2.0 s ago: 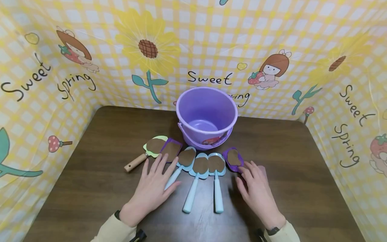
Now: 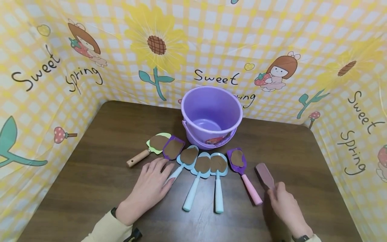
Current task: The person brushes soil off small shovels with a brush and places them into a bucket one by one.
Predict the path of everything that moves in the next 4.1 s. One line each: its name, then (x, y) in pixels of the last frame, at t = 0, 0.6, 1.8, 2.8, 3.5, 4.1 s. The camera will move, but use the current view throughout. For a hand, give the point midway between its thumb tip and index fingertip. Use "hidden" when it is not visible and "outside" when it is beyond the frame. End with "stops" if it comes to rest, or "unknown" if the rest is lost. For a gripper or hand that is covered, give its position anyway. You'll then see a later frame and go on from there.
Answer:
pink scrubbing brush: (268, 182) (267, 174) (268, 180) (264, 176) (245, 174) (254, 170)
purple shovel with pink handle: (243, 175) (243, 175) (241, 175) (233, 170) (230, 169) (229, 168)
left hand: (168, 171) (202, 189) (243, 186) (221, 176) (213, 172) (215, 170)
right hand: (265, 189) (263, 182) (266, 190) (261, 186) (243, 183) (251, 180)

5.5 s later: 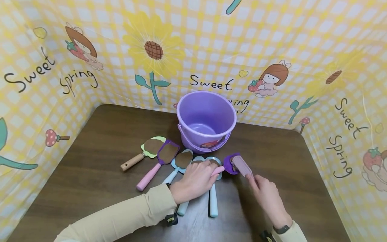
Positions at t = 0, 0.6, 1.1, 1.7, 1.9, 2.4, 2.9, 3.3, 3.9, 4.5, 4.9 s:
pink scrubbing brush: (246, 171) (245, 171) (242, 171) (247, 168) (241, 170) (247, 168) (255, 164) (248, 169) (240, 172) (240, 171) (249, 165)
right hand: (243, 181) (243, 179) (241, 180) (245, 178) (241, 178) (246, 177) (250, 175) (246, 179) (241, 180) (241, 179) (247, 176)

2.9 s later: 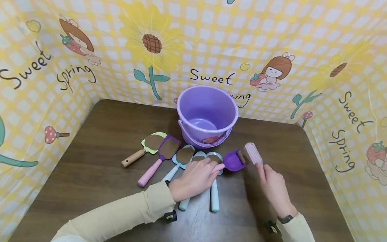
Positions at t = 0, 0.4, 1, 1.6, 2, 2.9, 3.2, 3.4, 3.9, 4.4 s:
pink scrubbing brush: (256, 159) (249, 165) (242, 167) (241, 166) (251, 161) (262, 159) (259, 159) (257, 159) (253, 160) (246, 163)
right hand: (251, 171) (247, 174) (242, 176) (242, 175) (248, 172) (257, 169) (255, 169) (253, 169) (250, 171) (243, 174)

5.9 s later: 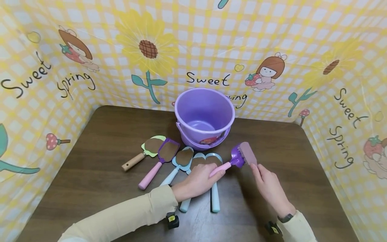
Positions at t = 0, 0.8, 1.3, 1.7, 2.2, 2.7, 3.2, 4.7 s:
purple shovel with pink handle: (230, 164) (229, 163) (229, 162) (230, 165) (231, 168) (230, 164) (231, 165) (209, 118)
left hand: (212, 173) (212, 173) (212, 171) (213, 174) (213, 176) (213, 173) (214, 174) (190, 126)

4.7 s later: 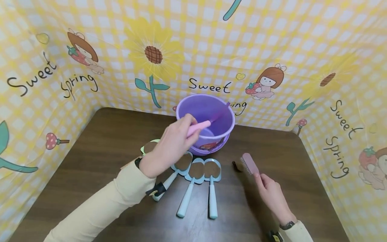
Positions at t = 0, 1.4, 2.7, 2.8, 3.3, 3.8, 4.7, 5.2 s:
pink scrubbing brush: (253, 169) (250, 172) (245, 174) (244, 174) (243, 175) (246, 172) (240, 173) (237, 174)
purple shovel with pink handle: (210, 122) (193, 124) (208, 132) stops
light blue shovel: (212, 184) (212, 184) (212, 184) (218, 183) (221, 183) (226, 183) (228, 176) (226, 171)
left hand: (192, 129) (188, 120) (210, 193) (211, 195) (215, 196) (219, 193) (214, 179) (211, 176)
right hand: (249, 177) (246, 180) (242, 182) (242, 182) (240, 182) (243, 180) (238, 182) (235, 183)

